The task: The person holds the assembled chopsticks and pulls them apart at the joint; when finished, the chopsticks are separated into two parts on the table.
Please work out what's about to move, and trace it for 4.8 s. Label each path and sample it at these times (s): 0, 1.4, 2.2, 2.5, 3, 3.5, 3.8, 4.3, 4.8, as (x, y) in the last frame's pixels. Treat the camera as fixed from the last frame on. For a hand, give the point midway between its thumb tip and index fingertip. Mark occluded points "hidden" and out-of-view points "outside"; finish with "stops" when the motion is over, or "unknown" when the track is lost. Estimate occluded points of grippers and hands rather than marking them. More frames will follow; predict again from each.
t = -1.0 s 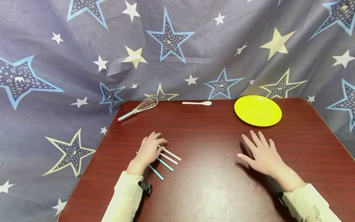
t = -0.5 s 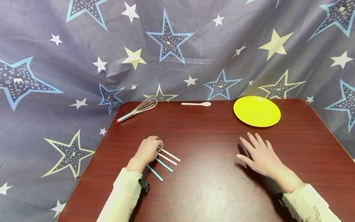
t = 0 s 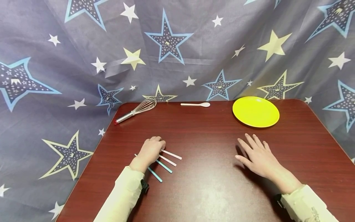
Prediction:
pink chopstick handle half: (174, 155) (208, 151) (213, 160) (212, 160) (212, 161) (213, 162) (213, 162) (219, 158) (225, 156)
pink chopstick tip half: (163, 150) (194, 152) (207, 160) (207, 160) (209, 161) (210, 162) (210, 162) (207, 155) (199, 147)
left hand: (157, 149) (187, 151) (203, 158) (205, 160) (203, 163) (204, 163) (204, 163) (202, 157) (192, 149)
right hand: (233, 148) (220, 148) (209, 161) (209, 162) (211, 163) (212, 163) (213, 164) (216, 159) (223, 156)

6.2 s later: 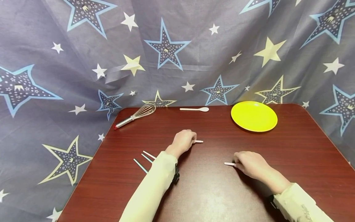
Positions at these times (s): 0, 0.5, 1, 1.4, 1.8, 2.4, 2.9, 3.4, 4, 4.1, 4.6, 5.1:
pink chopstick handle half: (165, 165) (165, 165) (165, 165) (165, 165) (165, 165) (165, 165) (165, 165) (167, 165) (175, 160) (177, 160) (192, 160) (209, 163)
pink chopstick tip half: (150, 155) (150, 155) (150, 155) (150, 155) hidden hidden hidden hidden hidden hidden (181, 159) (197, 163)
left hand: (191, 142) (192, 142) (189, 139) (179, 143) (168, 151) (156, 157) (156, 160) (156, 160) (161, 155) (163, 156) (178, 158) (194, 161)
right hand: (232, 164) (233, 167) (232, 165) (229, 163) (227, 163) (224, 164) (225, 165) (225, 165) (225, 165) (225, 165) (220, 160) (213, 161)

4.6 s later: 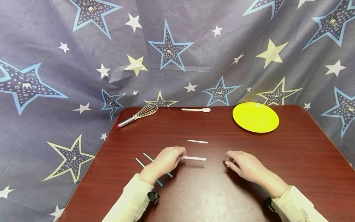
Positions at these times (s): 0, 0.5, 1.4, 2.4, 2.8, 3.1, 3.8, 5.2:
pink chopstick handle half: (195, 158) (212, 162) (217, 166) (215, 167) (215, 168) (215, 167) (214, 167) (233, 158)
pink chopstick tip half: (184, 157) (200, 161) (212, 166) (212, 166) (213, 168) (212, 167) (211, 166) (197, 153)
left hand: (180, 157) (196, 160) (210, 166) (208, 169) (209, 169) (208, 169) (207, 169) (190, 154)
right hand: (221, 160) (215, 161) (213, 169) (214, 170) (214, 170) (214, 170) (214, 169) (229, 157)

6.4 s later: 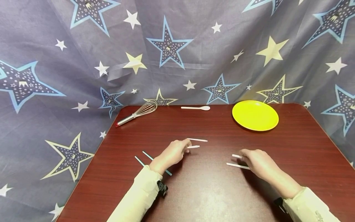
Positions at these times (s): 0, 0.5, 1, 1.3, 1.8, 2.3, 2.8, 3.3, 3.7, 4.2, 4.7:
pink chopstick handle half: (239, 157) (237, 157) (236, 158) (235, 160) (234, 161) (233, 161) stops
pink chopstick tip half: (192, 147) (191, 147) (192, 146) (195, 145) (199, 145) (200, 143) (201, 142) (201, 142) (201, 142) (201, 141) (196, 140)
left hand: (185, 148) (184, 147) (185, 146) (188, 145) (190, 143) (190, 141) (190, 142) (191, 140) (191, 140) (191, 140) (185, 146)
right hand: (237, 157) (238, 159) (237, 160) (236, 161) (233, 161) (233, 162) (232, 162) (234, 162) (233, 163) (232, 162) (233, 160)

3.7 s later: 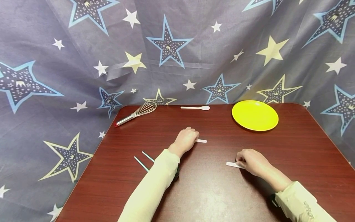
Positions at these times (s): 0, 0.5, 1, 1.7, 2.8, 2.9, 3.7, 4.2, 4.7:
blue chopstick handle half: (168, 172) (168, 172) (168, 172) (168, 172) (163, 170) (164, 169) (183, 159) (205, 164) (214, 165)
blue chopstick tip half: (148, 157) (148, 157) (148, 157) hidden (153, 162) (153, 162) (170, 158) (192, 162) (207, 164)
left hand: (191, 140) (191, 140) (185, 146) (164, 154) (147, 161) (148, 161) (165, 157) (185, 161) (201, 163)
right hand: (233, 163) (232, 162) (233, 160) (231, 159) (229, 161) (229, 161) (227, 161) (220, 156) (212, 162)

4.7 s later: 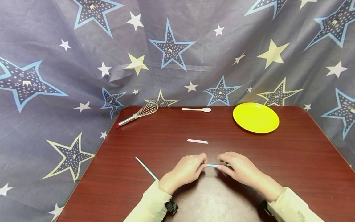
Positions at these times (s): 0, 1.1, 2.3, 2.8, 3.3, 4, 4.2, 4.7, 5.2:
blue chopstick handle half: (216, 166) (218, 167) (234, 160) (235, 161) (235, 160) (234, 161) stops
blue chopstick tip half: (208, 165) (215, 167) (204, 153) (201, 150) (202, 146) (203, 145) stops
left hand: (202, 164) (210, 169) (198, 154) (195, 149) (195, 146) (196, 143) stops
right hand: (214, 163) (216, 170) (231, 161) (234, 163) stops

